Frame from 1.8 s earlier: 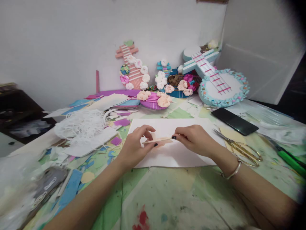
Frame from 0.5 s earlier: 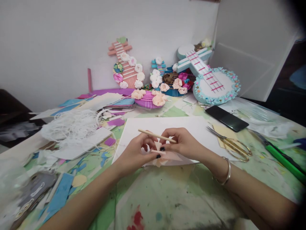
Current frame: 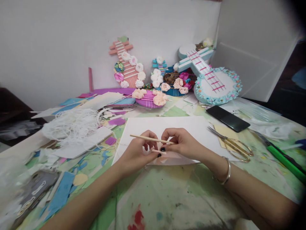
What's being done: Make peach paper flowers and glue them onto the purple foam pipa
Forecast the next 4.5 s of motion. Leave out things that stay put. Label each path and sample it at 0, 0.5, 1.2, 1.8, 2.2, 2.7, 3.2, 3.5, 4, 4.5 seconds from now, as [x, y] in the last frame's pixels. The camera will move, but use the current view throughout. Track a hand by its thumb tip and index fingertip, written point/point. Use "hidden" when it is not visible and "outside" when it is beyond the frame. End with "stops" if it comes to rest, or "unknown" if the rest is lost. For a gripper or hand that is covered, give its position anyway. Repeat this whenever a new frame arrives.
peach paper flower: [163, 156] [164, 150] [166, 149] [164, 150] [160, 158] [160, 162] [158, 159] [156, 158] [161, 152] [164, 153]
thin wooden stick: [152, 139] [161, 120] [165, 117] [163, 118] [156, 125] [160, 124] [151, 132] [150, 133] [158, 124] [161, 124]
left hand: [161, 151]/[160, 147] [161, 147]/[158, 138] [159, 157]/[162, 137] [155, 151]/[158, 141] [162, 147]/[159, 139] [163, 152]/[159, 148] [159, 145]/[156, 147] [157, 147]/[155, 140] [155, 151]/[159, 146] [153, 150]/[162, 147]
right hand: [162, 149]/[164, 146] [164, 140]/[167, 139] [165, 138]/[166, 135] [164, 139]/[165, 137] [159, 146]/[161, 141] [160, 146]/[162, 143] [159, 147]/[160, 145] [159, 151]/[162, 149] [162, 146]/[166, 144] [162, 147]/[164, 144]

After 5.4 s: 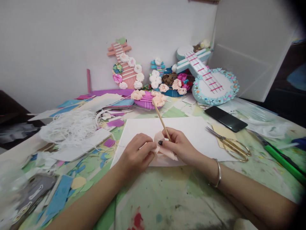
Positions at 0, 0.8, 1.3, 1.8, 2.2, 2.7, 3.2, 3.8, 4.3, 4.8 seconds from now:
peach paper flower: [163, 148] [159, 156] [155, 162] [158, 164] [156, 153] [157, 140] [158, 140] [157, 142] [157, 142] [154, 151]
thin wooden stick: [164, 126] [156, 128] [151, 133] [151, 136] [156, 126] [162, 122] [160, 123] [156, 126] [159, 125] [154, 136]
left hand: [150, 149]/[157, 151] [159, 148]/[153, 143] [154, 148]/[152, 145] [154, 149]/[154, 147] [150, 140]/[149, 138] [149, 134]/[147, 133] [151, 135]/[148, 135] [151, 138]/[148, 137] [152, 138]/[149, 137] [152, 141]/[149, 137]
right hand: [160, 142]/[164, 142] [156, 147]/[158, 148] [160, 150]/[160, 150] [161, 151]/[164, 152] [159, 139]/[161, 145] [158, 143]/[159, 141] [161, 148]/[159, 141] [164, 150]/[161, 145] [161, 150]/[159, 144] [168, 134]/[164, 139]

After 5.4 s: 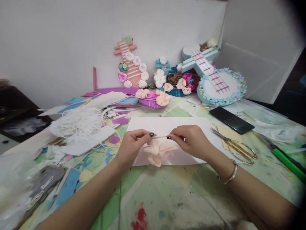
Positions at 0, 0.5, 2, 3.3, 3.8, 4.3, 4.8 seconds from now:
peach paper flower: [157, 151] [159, 149] [162, 155] [165, 140] [163, 137] stops
left hand: [154, 134]/[155, 140] [154, 139]/[156, 134] [162, 145]/[162, 143] [160, 144]/[164, 141] [156, 142]/[164, 139] [155, 141]/[161, 140] [156, 143]/[162, 141]
right hand: [169, 136]/[170, 140] [171, 134]/[172, 138] [163, 139]/[177, 146] [166, 138]/[179, 142] [167, 138]/[175, 141] stops

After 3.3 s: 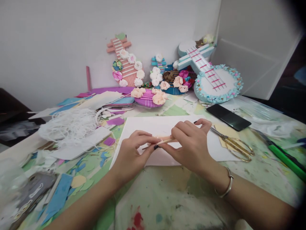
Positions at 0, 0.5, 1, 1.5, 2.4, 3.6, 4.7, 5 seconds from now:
thin wooden stick: [163, 140] [162, 136] [163, 137] [162, 138] [161, 139] [155, 120] [157, 118] [161, 123]
right hand: [162, 139]/[176, 142] [164, 138]/[172, 141] [162, 138]/[173, 140] [162, 139]/[172, 139] [162, 138]/[170, 140] [161, 135]/[160, 135] [162, 139]/[165, 144] [165, 133]/[163, 136]

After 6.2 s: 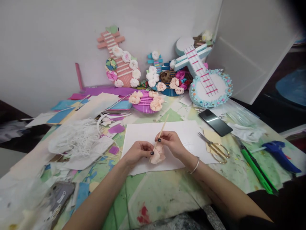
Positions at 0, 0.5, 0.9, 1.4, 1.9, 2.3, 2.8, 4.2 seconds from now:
peach paper flower: [157, 154] [155, 154] [156, 155] [155, 146] [151, 143] [153, 144] stops
thin wooden stick: [160, 136] [159, 134] [160, 136] [150, 129] [146, 128] [148, 132] stops
left hand: [156, 154]/[154, 152] [153, 156]/[152, 152] [156, 155]/[154, 153] [153, 149]/[151, 147] [151, 146]/[148, 144] [151, 145]/[150, 144] [151, 145]/[150, 143] [151, 147]/[148, 146]
right hand: [156, 140]/[157, 140] [155, 140]/[155, 141] [156, 141]/[156, 142] [160, 137]/[161, 134] [153, 145]/[153, 146] [154, 143]/[156, 146] [156, 141]/[158, 144] [157, 141]/[156, 141]

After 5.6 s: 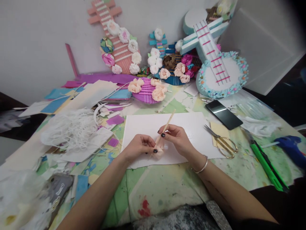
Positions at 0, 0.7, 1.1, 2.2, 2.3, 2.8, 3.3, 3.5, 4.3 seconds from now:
peach paper flower: [158, 149] [158, 149] [158, 147] [156, 136] [155, 136] [147, 133] [150, 137] [150, 137] [154, 139]
thin wooden stick: [162, 134] [162, 134] [163, 132] [171, 126] [174, 125] [185, 128] [171, 132] [171, 135] [172, 132]
left hand: [158, 151]/[155, 148] [158, 152]/[155, 148] [156, 144]/[155, 141] [156, 140]/[153, 130] [154, 138]/[151, 129] [149, 136]/[144, 128] [151, 136]/[149, 129] [151, 137]/[148, 128] [158, 147]/[157, 130]
right hand: [161, 134]/[161, 134] [161, 134]/[161, 134] [164, 129]/[165, 129] [169, 124]/[170, 128] [168, 125]/[170, 128] [188, 115]/[186, 120] [162, 129]/[162, 129] [159, 136]/[160, 131] [162, 132]/[162, 130]

